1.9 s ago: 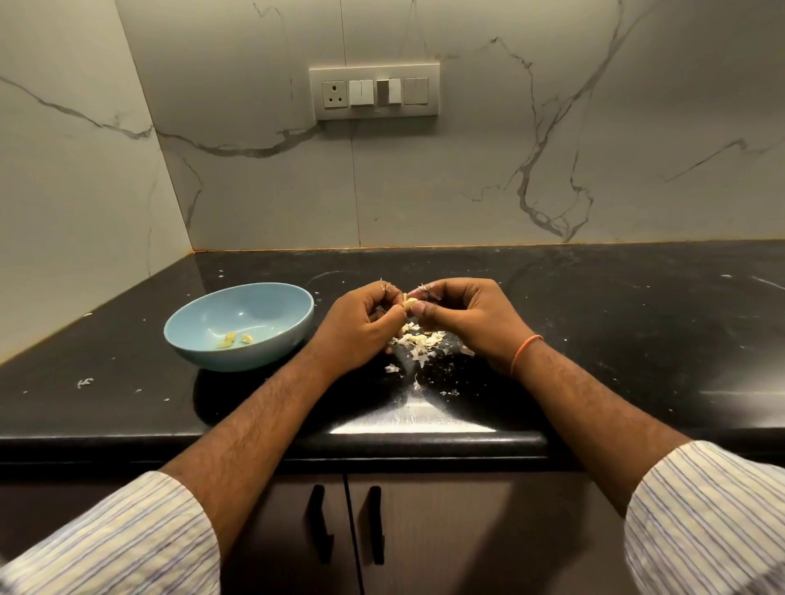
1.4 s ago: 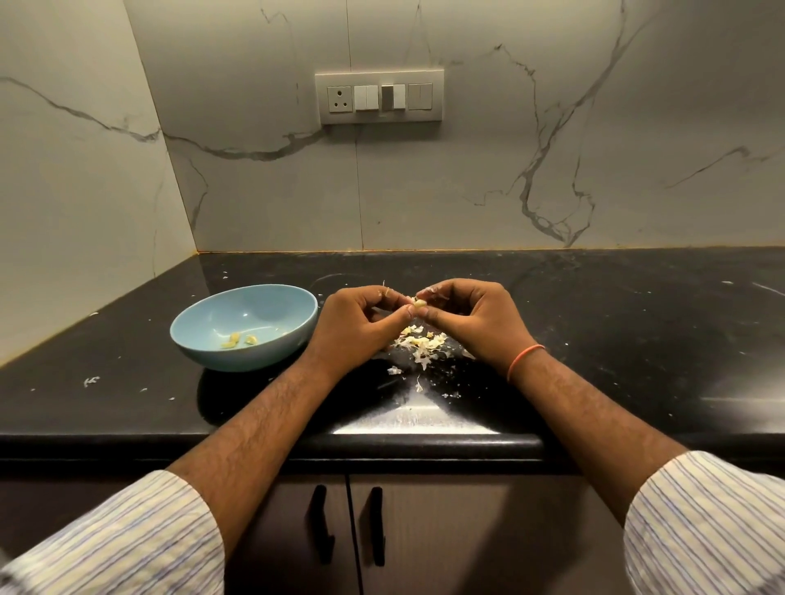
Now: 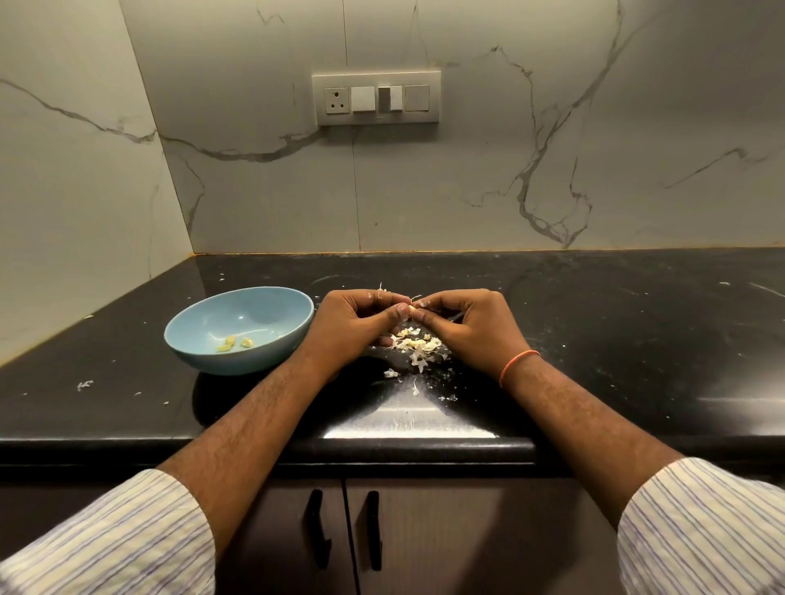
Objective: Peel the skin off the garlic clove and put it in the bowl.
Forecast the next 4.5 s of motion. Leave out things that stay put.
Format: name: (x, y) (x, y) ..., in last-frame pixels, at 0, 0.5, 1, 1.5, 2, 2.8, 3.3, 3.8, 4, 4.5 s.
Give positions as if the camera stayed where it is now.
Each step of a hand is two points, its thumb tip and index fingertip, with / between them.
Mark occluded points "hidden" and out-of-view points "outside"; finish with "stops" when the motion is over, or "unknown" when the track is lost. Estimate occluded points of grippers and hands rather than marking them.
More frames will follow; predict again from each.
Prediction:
small garlic clove: (412, 307) (411, 305) (408, 316) (409, 312) (407, 312) (408, 296) (286, 288) (252, 335) stops
garlic clove with papery skin: hidden hidden hidden hidden hidden hidden (487, 326) (469, 324) (463, 324) (448, 322)
left hand: (403, 311)/(408, 301) (402, 316)/(404, 306) (405, 318)/(404, 321) (406, 318)/(404, 313) (400, 316)/(403, 316) (405, 298)/(404, 292) (251, 292)/(257, 278) (423, 364)/(417, 321) (419, 340)/(419, 324) (409, 324)/(408, 319)
right hand: (414, 312)/(416, 304) (418, 313)/(416, 303) (411, 327)/(411, 309) (412, 324)/(415, 306) (415, 324)/(415, 307) (413, 305)/(416, 292) (276, 293)/(281, 291) (451, 326)/(453, 317) (468, 323)/(476, 300) (443, 319)/(436, 305)

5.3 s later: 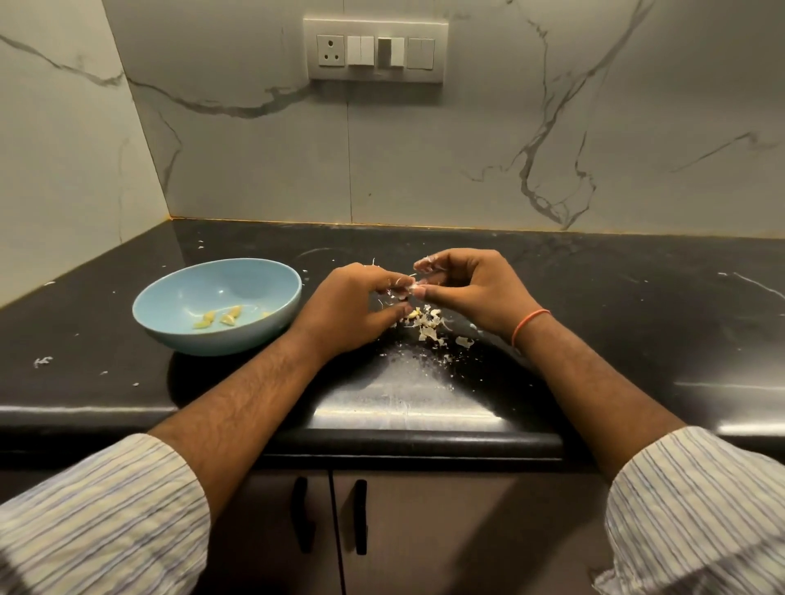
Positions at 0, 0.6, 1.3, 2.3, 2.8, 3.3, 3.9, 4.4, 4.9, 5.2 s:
garlic clove with papery skin: (415, 287) (411, 287) hidden (410, 284) (412, 276) (407, 278) (412, 272) (407, 289) (399, 293) (396, 293)
left hand: (409, 306)/(412, 281) (413, 288)/(411, 281) (400, 286)/(410, 260) (402, 284)/(399, 283) (404, 279)/(402, 282) (407, 278)/(401, 284) (401, 278)/(406, 263) (403, 290)/(403, 284) (400, 299)/(395, 297) (394, 297)/(396, 293)
right hand: (419, 297)/(421, 271) (411, 288)/(416, 297) (459, 272)/(469, 279) (414, 291)/(411, 284) (411, 288)/(412, 273) (409, 287)/(410, 272) (414, 277)/(416, 272) (409, 291)/(410, 293) (408, 302)/(402, 301) (405, 297)/(404, 302)

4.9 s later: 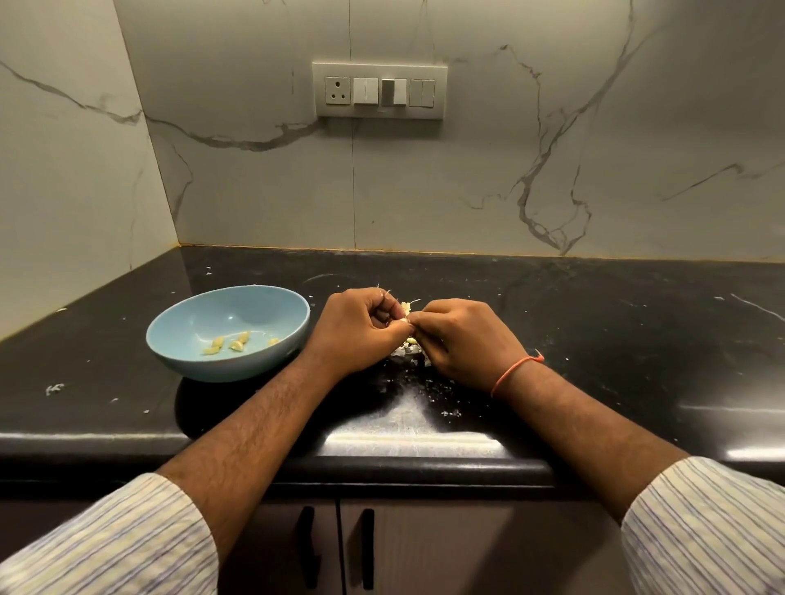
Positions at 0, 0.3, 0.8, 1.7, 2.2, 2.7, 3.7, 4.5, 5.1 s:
garlic clove with papery skin: (406, 320) (403, 320) (412, 317) (405, 315) (406, 311) (416, 307) stops
left hand: (405, 325)/(401, 324) (400, 323)/(402, 319) (406, 320)/(409, 311) (399, 323)/(402, 314) (408, 320)/(406, 312) (406, 310)/(410, 303) (412, 315)/(410, 316) (406, 307)/(406, 305) (408, 304)/(410, 307)
right hand: (414, 328)/(408, 328) (411, 323)/(410, 328) (414, 319)/(412, 308) (412, 315)/(414, 316) (415, 311)/(415, 315) (426, 305)/(420, 309) (419, 315)/(420, 302) (418, 317)/(416, 305) (418, 309)/(413, 317)

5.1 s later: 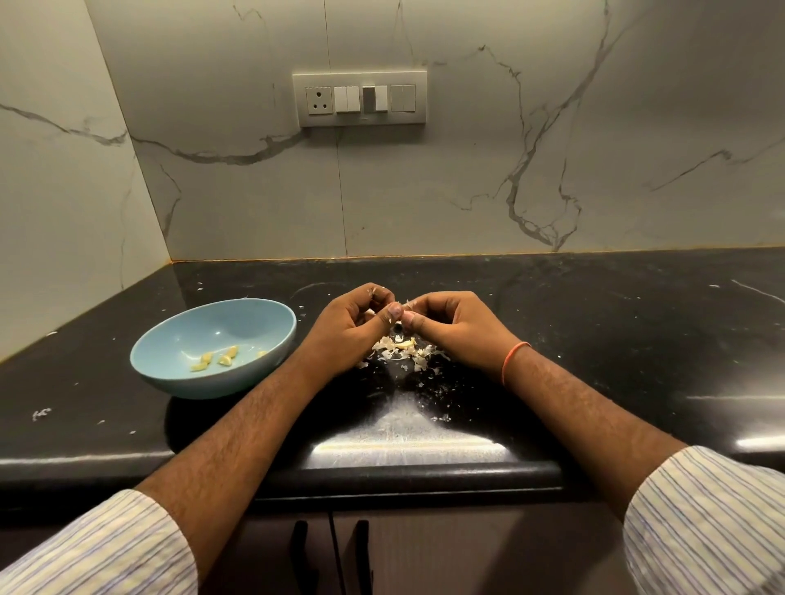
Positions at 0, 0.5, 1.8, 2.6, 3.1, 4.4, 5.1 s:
left hand: (394, 309)/(396, 312) (397, 308)/(401, 312) (407, 317)/(404, 318) (396, 310)/(398, 300) (383, 307)/(391, 295) (394, 317)/(395, 313) (384, 322)/(392, 315)
right hand: (404, 314)/(401, 322) (407, 312)/(401, 315) (403, 326)/(412, 315) (417, 309)/(435, 324) (431, 253)/(447, 269) (399, 305)/(411, 336) (398, 305)/(411, 337)

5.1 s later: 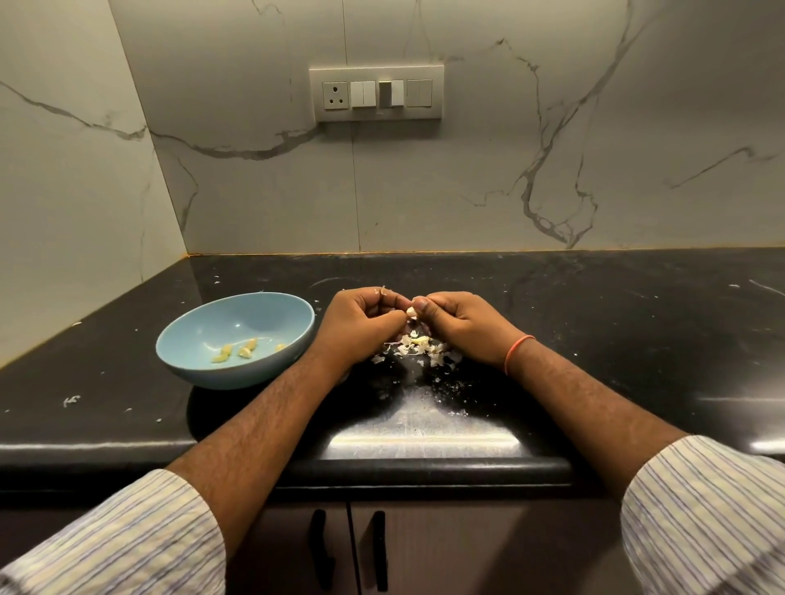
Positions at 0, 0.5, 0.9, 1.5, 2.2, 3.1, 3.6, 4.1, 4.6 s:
garlic clove with papery skin: (411, 313) (412, 310) (414, 310) (412, 309) (414, 300) (413, 303) (423, 298) (418, 302) (417, 303)
left hand: (400, 318)/(409, 310) (407, 316)/(414, 307) (411, 316)/(414, 309) (412, 319)/(418, 312) (409, 301)/(410, 296) (400, 303)/(405, 304) (407, 322)/(409, 315) (417, 315)/(413, 299) (418, 317)/(412, 308)
right hand: (415, 301)/(427, 332) (416, 298)/(423, 329) (416, 297)/(430, 331) (414, 307)/(427, 335) (421, 292)/(420, 313) (425, 303)/(419, 293) (429, 302)/(427, 289) (426, 302)/(427, 298) (422, 306)/(420, 290)

